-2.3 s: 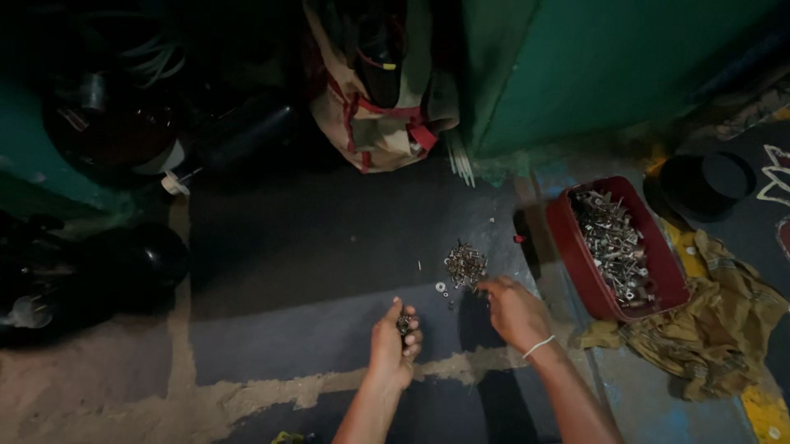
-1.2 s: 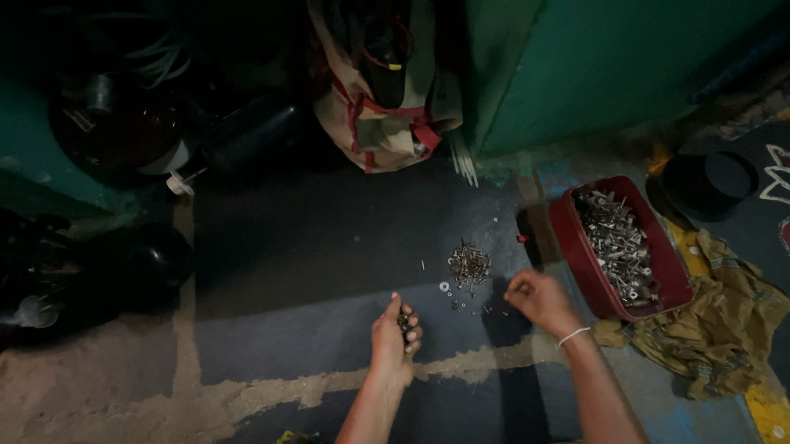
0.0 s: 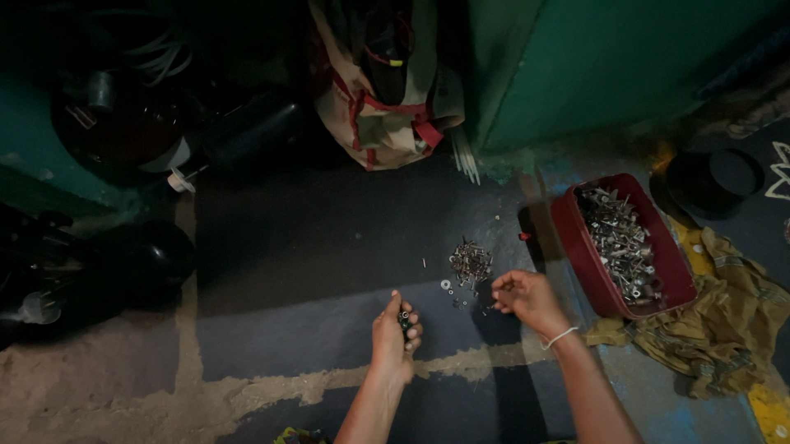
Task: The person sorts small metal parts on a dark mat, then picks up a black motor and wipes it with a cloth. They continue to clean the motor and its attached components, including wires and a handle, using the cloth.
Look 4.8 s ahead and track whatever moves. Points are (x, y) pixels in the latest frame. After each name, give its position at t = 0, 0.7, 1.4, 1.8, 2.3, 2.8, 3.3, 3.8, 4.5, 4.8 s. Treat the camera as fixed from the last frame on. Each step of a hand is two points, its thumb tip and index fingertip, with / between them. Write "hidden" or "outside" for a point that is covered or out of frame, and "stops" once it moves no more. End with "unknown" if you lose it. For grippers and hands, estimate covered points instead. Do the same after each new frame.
handful of small screws and nuts: (405, 321) (405, 320) (407, 321) (414, 325) (418, 330) (412, 324) stops
flat silver washer: (446, 284) (446, 284) (446, 284) (446, 284) (445, 284) (460, 299) (456, 309) (439, 311) (415, 314) (416, 313)
left hand: (395, 293)/(406, 311) (395, 292)/(405, 309) (397, 294)/(409, 311) (403, 303)/(420, 303) (408, 306)/(425, 313) (403, 299)/(417, 309) (404, 299)/(416, 308) (398, 298)/(419, 306) stops
right hand: (495, 297)/(492, 289) (492, 303)/(491, 300) (487, 299)/(490, 300) (476, 301)/(479, 290) (467, 318)/(444, 282) (487, 301)/(484, 293) (458, 315)/(464, 307) (457, 318)/(461, 309) (468, 325)/(469, 317) (467, 321)/(468, 310)

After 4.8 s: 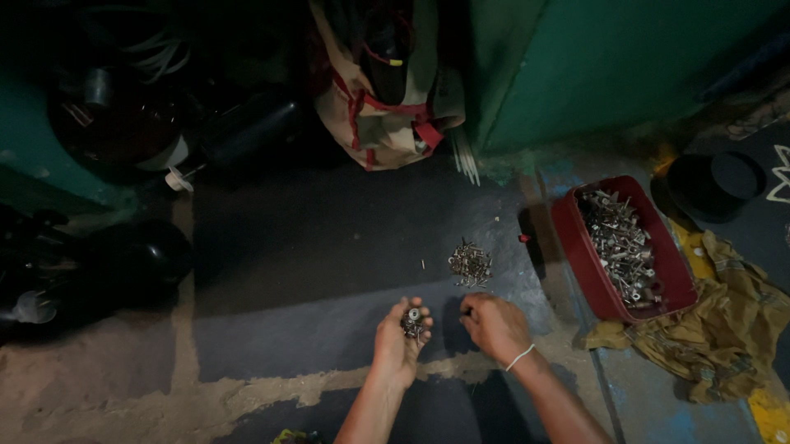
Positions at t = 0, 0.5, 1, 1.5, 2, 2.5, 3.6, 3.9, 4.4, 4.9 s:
handful of small screws and nuts: (411, 326) (402, 323) (393, 320) (398, 323) (400, 322) (400, 322) (400, 322) (404, 322) (414, 331) (410, 328)
left hand: (402, 302)/(419, 305) (386, 294)/(401, 321) (376, 294)/(392, 308) (382, 298)/(398, 311) (386, 297)/(402, 311) (386, 295)/(401, 309) (386, 296)/(401, 309) (387, 300)/(406, 305) (405, 302)/(416, 315) (400, 298)/(412, 312)
right hand: (465, 322)/(466, 311) (493, 300)/(495, 295) (497, 288)/(497, 288) (494, 289)/(498, 289) (470, 307)/(466, 299) (468, 313)/(467, 305) (464, 323)/(463, 312) (464, 325)/(464, 318) (493, 291)/(482, 266) (507, 293)/(500, 286)

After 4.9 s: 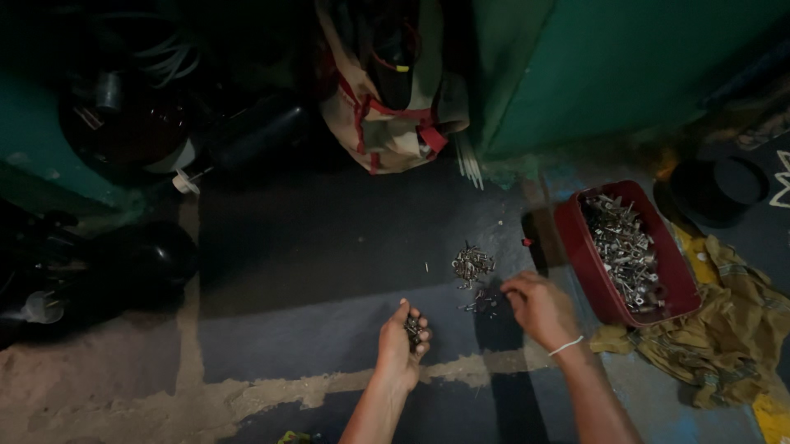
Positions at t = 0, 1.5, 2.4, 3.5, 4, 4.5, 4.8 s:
right hand: (509, 296)/(502, 290) (503, 302)/(499, 295) (494, 292)/(498, 275) (501, 286)/(499, 283) (488, 302)/(489, 288) (496, 298)/(499, 294) (502, 302)/(504, 291)

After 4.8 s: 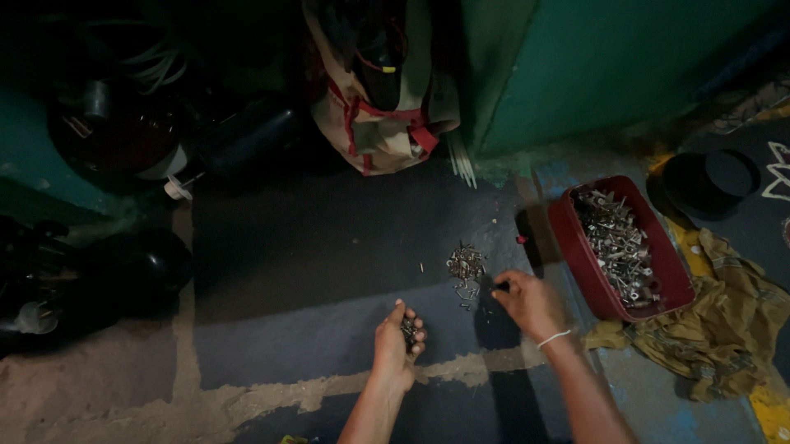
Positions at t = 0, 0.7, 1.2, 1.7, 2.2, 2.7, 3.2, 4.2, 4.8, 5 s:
left hand: (399, 302)/(411, 316) (408, 315)/(429, 321) (405, 308)/(420, 318) stops
right hand: (498, 300)/(501, 289) (447, 328)/(447, 321) (503, 290)/(494, 285) (495, 294)/(494, 287) (510, 285)/(504, 269) (495, 285)/(497, 277) (507, 283)/(506, 281) (485, 289)/(488, 284) (483, 294)/(485, 289) (481, 297)/(489, 285)

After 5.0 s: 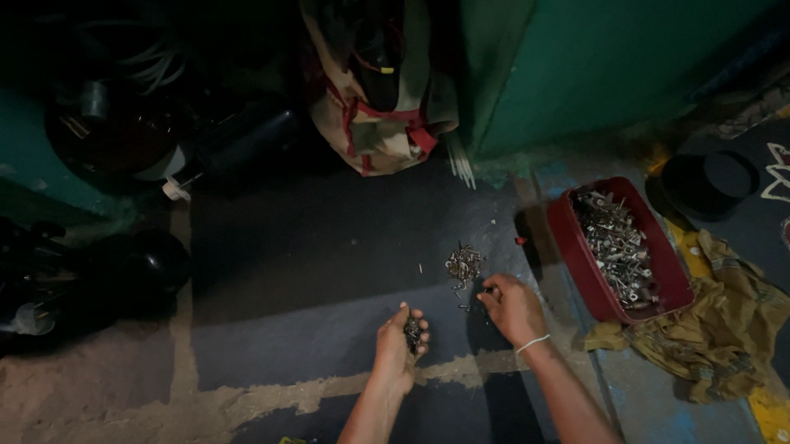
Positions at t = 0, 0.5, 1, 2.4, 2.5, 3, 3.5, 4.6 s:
handful of small screws and nuts: (412, 333) (425, 339) hidden (413, 334) (412, 332) (509, 307) (627, 277) hidden
left hand: (403, 306)/(418, 317) (407, 314)/(427, 322) (397, 298)/(405, 326) (396, 308)/(416, 312) (396, 308)/(417, 315) (487, 358)/(487, 356) (461, 324)/(441, 291) (384, 283)/(391, 270)
right hand: (480, 298)/(488, 286) (440, 334)/(436, 321) (481, 317)/(488, 312) (431, 336)/(428, 326) (439, 324)/(436, 314) (474, 329)/(448, 336) (635, 253)/(624, 260) (434, 279)/(452, 240)

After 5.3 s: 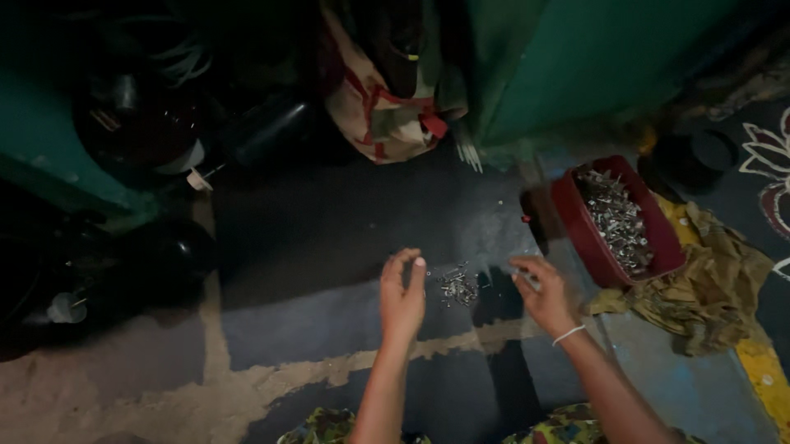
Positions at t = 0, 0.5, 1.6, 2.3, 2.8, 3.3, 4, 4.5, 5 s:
left hand: (420, 259)/(419, 253) (427, 304)/(427, 293) (441, 319)/(429, 310) (410, 285)/(406, 265) (406, 278)/(401, 272) (410, 279)/(405, 251) (414, 276)/(414, 268) (421, 279)/(417, 262) (412, 278)/(409, 250)
right hand: (510, 277)/(508, 258) (485, 288)/(486, 281) (467, 296)/(471, 288) (459, 305)/(455, 294) (477, 286)/(475, 272) (479, 291)/(476, 281) (499, 266)/(495, 263) (492, 274)/(496, 270) (506, 263)/(505, 263)

